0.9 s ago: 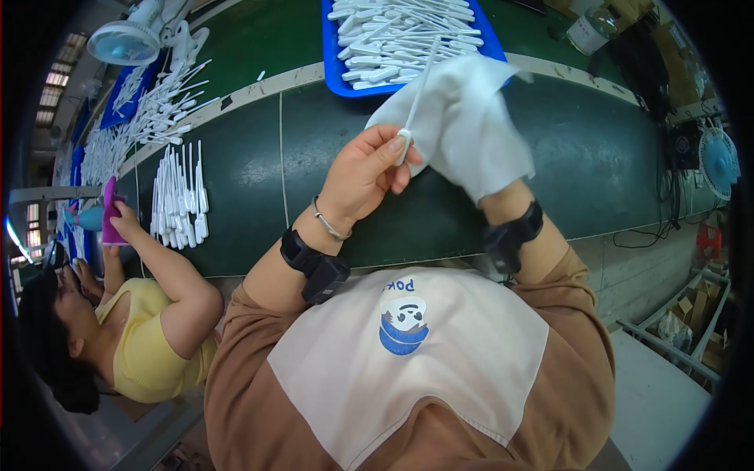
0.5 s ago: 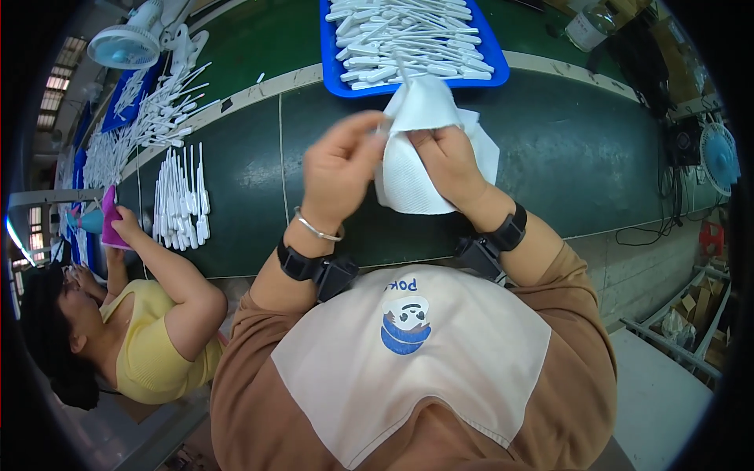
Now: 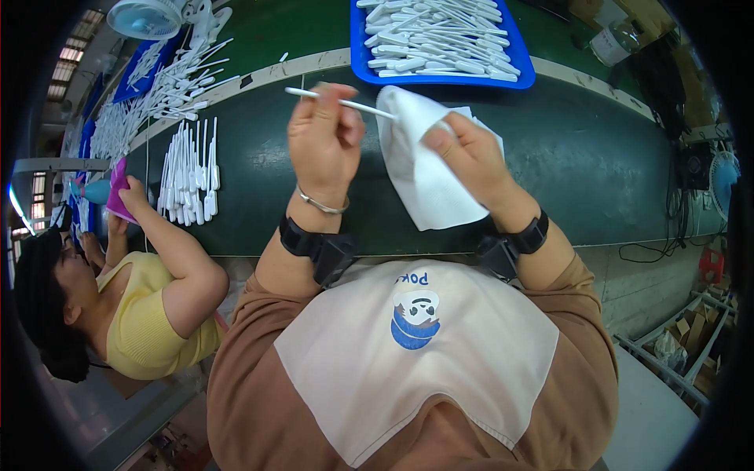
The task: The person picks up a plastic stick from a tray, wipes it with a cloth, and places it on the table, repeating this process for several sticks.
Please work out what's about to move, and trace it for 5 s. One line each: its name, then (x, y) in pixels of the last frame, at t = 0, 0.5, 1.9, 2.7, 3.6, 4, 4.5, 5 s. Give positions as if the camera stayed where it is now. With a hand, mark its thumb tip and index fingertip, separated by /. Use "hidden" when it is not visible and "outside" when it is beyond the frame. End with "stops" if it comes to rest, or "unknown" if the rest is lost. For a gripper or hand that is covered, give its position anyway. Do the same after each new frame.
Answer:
white cloth: (422, 159) (420, 147) (414, 160) (426, 169) (434, 162) (436, 154) (439, 153) (431, 176)
white plastic stick: (351, 105) (375, 113) (355, 110) (370, 116) (380, 116) (375, 108) (364, 86) hidden
left hand: (328, 88)/(352, 89) (370, 101)/(383, 112) (329, 92)/(344, 103) (358, 96)/(366, 108) (369, 108)/(383, 109) (347, 98)/(365, 99) (345, 89)/(354, 88) (473, 29)/(475, 35)
right hand: (430, 140)/(424, 136) (418, 145)/(412, 135) (436, 122)/(422, 115) (430, 135)/(421, 126) (451, 116)/(432, 117) (458, 115)/(437, 107) (451, 107)/(432, 119) (432, 126)/(425, 132)

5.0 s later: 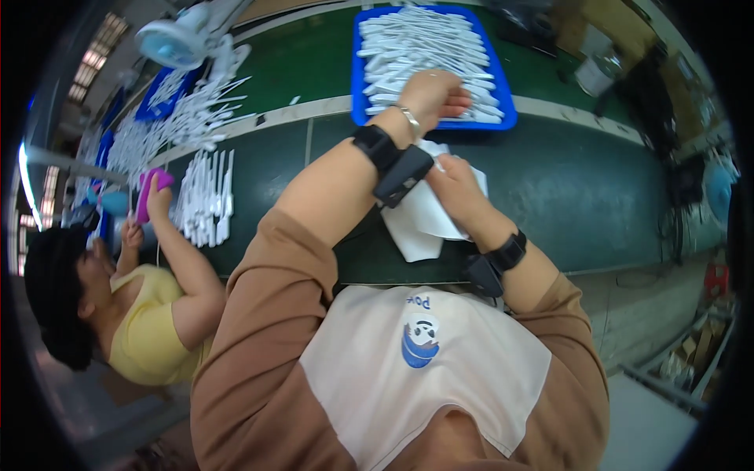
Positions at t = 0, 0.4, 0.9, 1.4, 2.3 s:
white cloth: (422, 212) (428, 200) (420, 197) (420, 195) (424, 188)
white plastic stick: hidden hidden hidden (243, 62) (362, 112)
left hand: (460, 75)/(463, 80) (335, 53)/(335, 48) (213, 93)/(214, 96) (244, 85)/(244, 85) (369, 143)/(376, 151)

